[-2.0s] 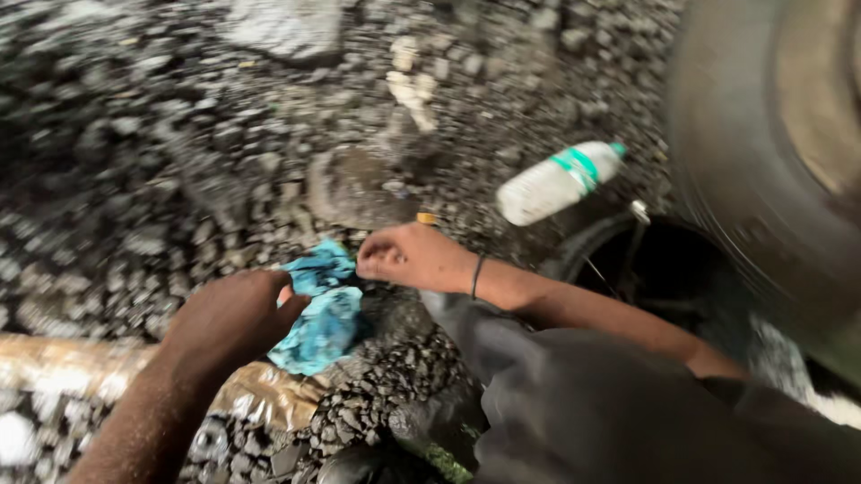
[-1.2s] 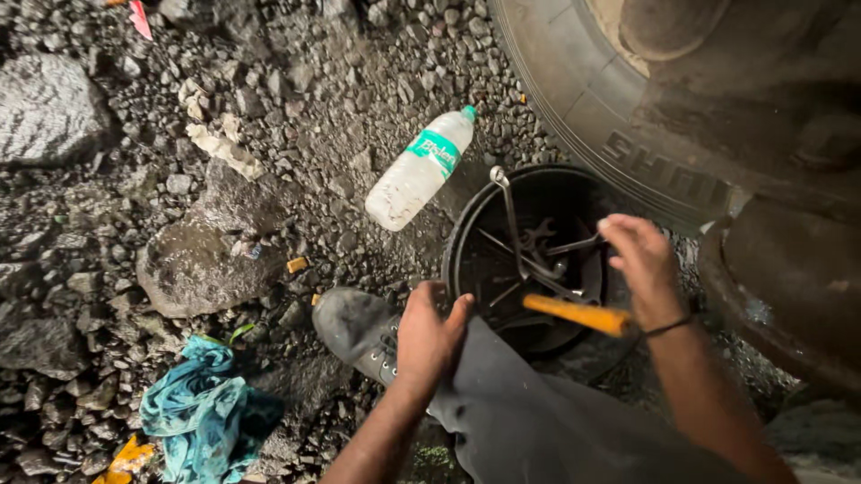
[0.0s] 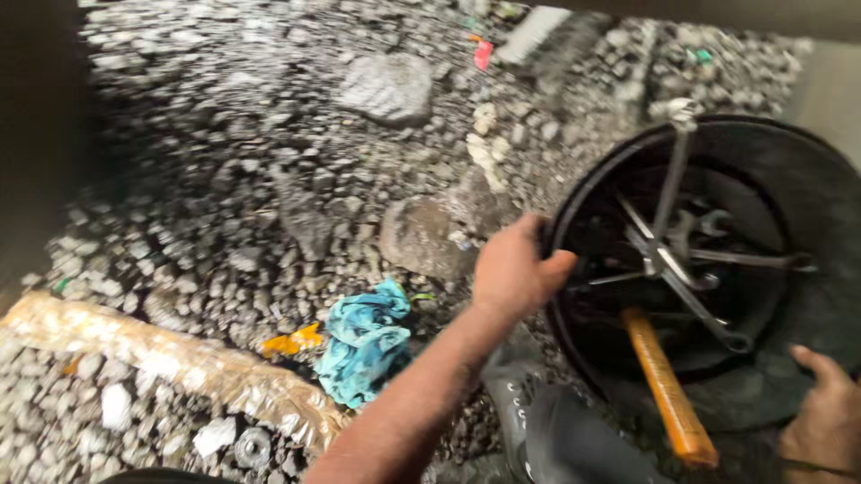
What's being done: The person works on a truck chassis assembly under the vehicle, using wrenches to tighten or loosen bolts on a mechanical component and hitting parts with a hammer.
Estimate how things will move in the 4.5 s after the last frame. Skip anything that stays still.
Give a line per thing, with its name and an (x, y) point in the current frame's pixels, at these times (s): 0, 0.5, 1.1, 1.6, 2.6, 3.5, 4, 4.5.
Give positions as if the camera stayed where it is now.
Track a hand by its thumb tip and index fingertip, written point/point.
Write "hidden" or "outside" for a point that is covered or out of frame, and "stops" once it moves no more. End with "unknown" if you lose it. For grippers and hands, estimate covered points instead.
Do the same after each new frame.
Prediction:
black bucket of tools: (713, 269) (353, 193) (284, 228) (298, 256) stops
long silver ring spanner: (670, 186) (670, 186) (670, 186) (670, 186) (209, 269) outside outside outside
left hand: (568, 255)/(546, 231) (255, 292)/(252, 282) (248, 338)/(205, 355) (209, 342)/(170, 352) outside unknown
right hand: (802, 363)/(811, 372) (472, 164)/(478, 163) (348, 142)/(353, 118) (290, 159)/(293, 153) (226, 288)/(233, 282) outside/(7, 221) outside outside

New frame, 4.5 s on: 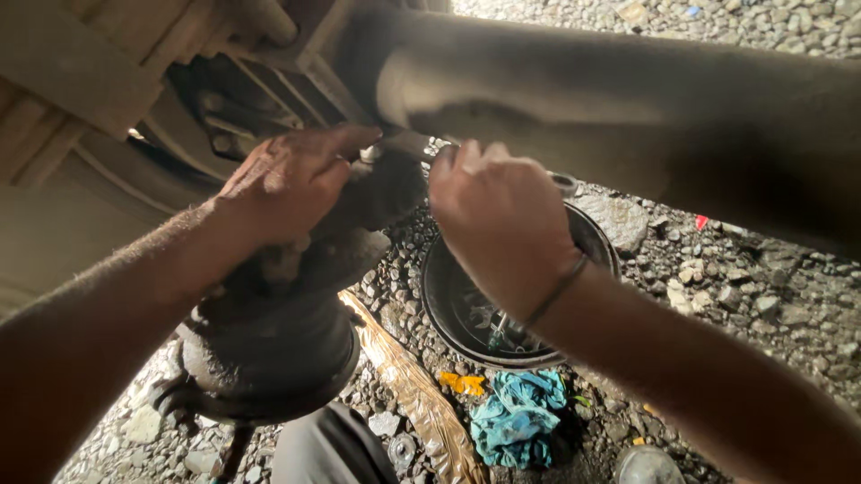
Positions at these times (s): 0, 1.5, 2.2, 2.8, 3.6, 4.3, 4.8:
long silver ring spanner: (464, 164) (446, 131) (453, 136) (464, 173) (288, 151) (491, 175) (446, 170)
left hand: (348, 164)/(375, 127) (363, 155)/(385, 131) (362, 155)/(376, 132) (360, 152)/(386, 139) (372, 145)/(375, 129) (357, 150)/(383, 135) (360, 155)/(386, 138)
right hand: (479, 179)/(476, 175) (423, 123)/(400, 166) (416, 166)/(391, 169) (583, 134)/(541, 202) (62, 149)/(100, 111) (602, 126)/(556, 181) (485, 108)/(455, 139)

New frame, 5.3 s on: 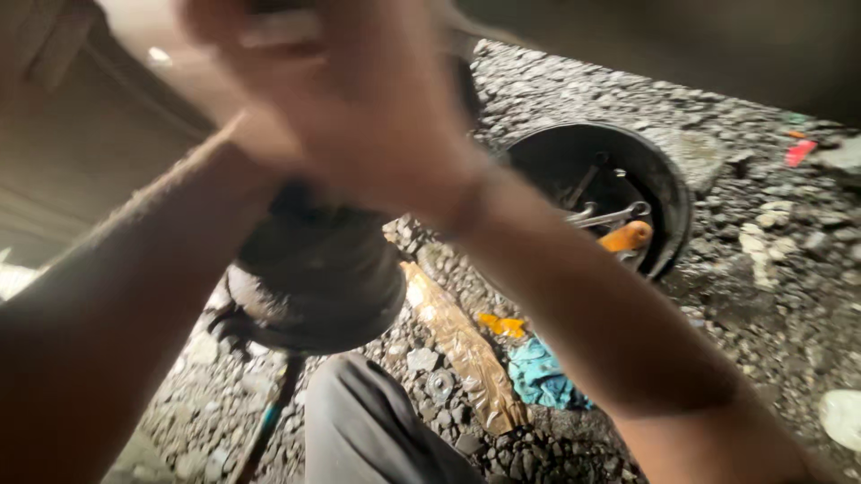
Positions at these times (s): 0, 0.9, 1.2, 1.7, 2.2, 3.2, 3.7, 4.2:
long silver ring spanner: (276, 34) (528, 100) (368, 80) (549, 92) (518, 108) (374, 101) (533, 106) (550, 66)
left hand: (407, 78)/(421, 50) (395, 84)/(429, 68) (463, 78)/(459, 51) (398, 85)/(419, 62) (405, 76)/(429, 65) (421, 90)/(422, 71) (398, 85)/(424, 68) (404, 75)/(428, 45)
right hand: outside (612, 40)/(581, 85) (151, 77)/(168, 46) (714, 13)/(631, 94) (661, 14)/(571, 97) (154, 81)/(170, 48) (635, 61)/(590, 62) outside/(631, 28)

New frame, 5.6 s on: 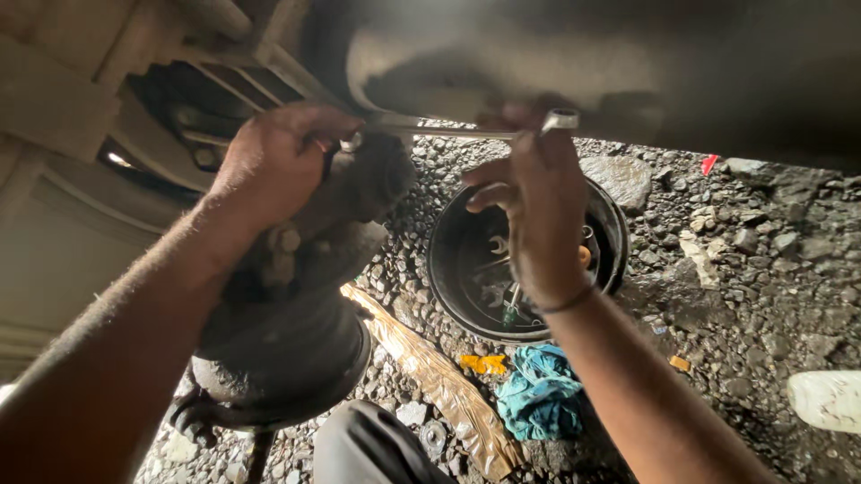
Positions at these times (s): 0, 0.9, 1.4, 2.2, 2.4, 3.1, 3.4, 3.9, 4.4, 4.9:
long silver ring spanner: (460, 132) (284, 154) (318, 178) (322, 174) (442, 149) (453, 139) (455, 138) (438, 148) stops
left hand: (325, 140)/(351, 122) (339, 142)/(354, 111) (342, 147)/(354, 121) (349, 152)/(360, 123) (320, 149)/(357, 123) (312, 129)/(349, 95) (311, 123)/(331, 115) (289, 134)/(314, 136) (285, 138)/(312, 142) (288, 142)/(314, 144)
right hand: (520, 141)/(503, 120) (198, 213)/(206, 180) (288, 224)/(297, 202) (257, 192)/(282, 182) (426, 149)/(405, 174) (507, 130)/(475, 158) (530, 126)/(483, 98) (509, 147)/(474, 99) (500, 147)/(469, 104) (483, 158)/(470, 111)

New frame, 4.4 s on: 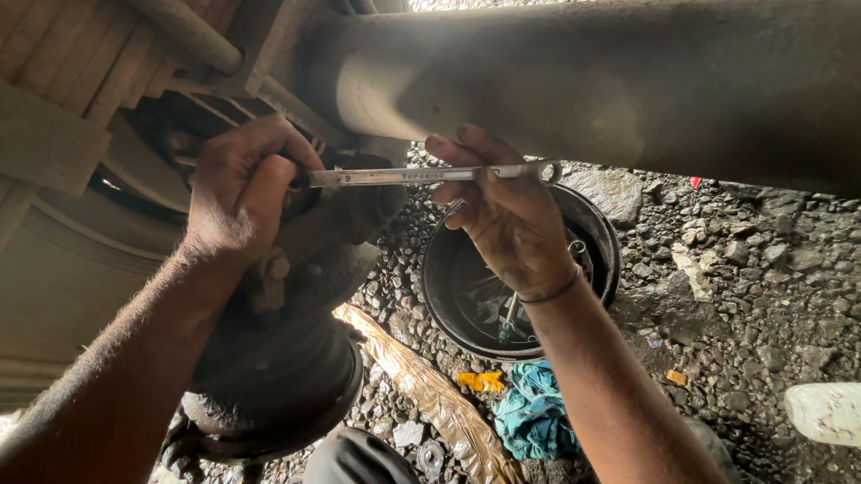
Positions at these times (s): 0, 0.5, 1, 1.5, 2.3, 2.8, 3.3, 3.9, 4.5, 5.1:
long silver ring spanner: (430, 175) (434, 172) (428, 176) (447, 169) (435, 155) (436, 173) (433, 176) (437, 174) (438, 157) (452, 153)
left hand: (282, 167)/(309, 170) (285, 170)/(310, 172) (284, 170)/(311, 178) (301, 171)/(327, 179) (319, 170)/(358, 139) (326, 170)/(356, 141) (322, 179)/(351, 143) (340, 171)/(369, 144) (326, 172)/(359, 144) (325, 172)/(357, 145)
right hand: (493, 172)/(461, 131) (477, 183)/(463, 138) (469, 186)/(456, 145) (465, 180)/(438, 144) (423, 174)/(438, 182) (400, 196)/(405, 205) (401, 198)/(403, 203) (398, 190)/(401, 199) (469, 157)/(471, 165) (477, 132)/(481, 145)

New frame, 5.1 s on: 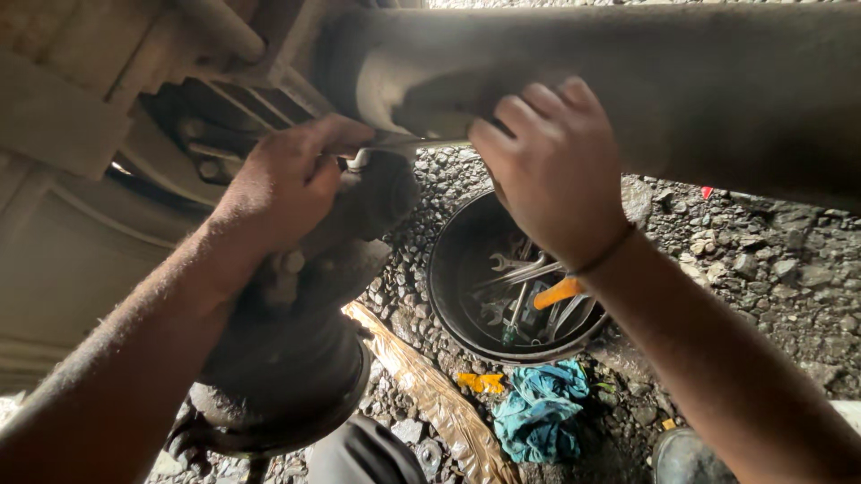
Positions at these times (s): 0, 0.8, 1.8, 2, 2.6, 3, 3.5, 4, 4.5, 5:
long silver ring spanner: (460, 142) (411, 154) (430, 171) (457, 147) (443, 141) (305, 199) (459, 168) (452, 164) (359, 209) (318, 193)
left hand: (332, 157)/(364, 131) (333, 166)/(366, 135) (347, 173)/(364, 132) (330, 166)/(364, 131) (334, 150)/(367, 118) (360, 153)/(369, 138) (335, 159)/(363, 140) (334, 157)/(362, 136) (344, 158)/(367, 137) (359, 147)/(364, 135)
right hand: (487, 121)/(490, 136) (444, 153)/(457, 164) (388, 155)/(374, 185) (525, 122)/(514, 135) (482, 145)/(442, 159) (241, 252)/(253, 227) (461, 155)/(437, 170) (522, 138)/(481, 157) (324, 222)/(329, 213) (249, 246)/(266, 226)

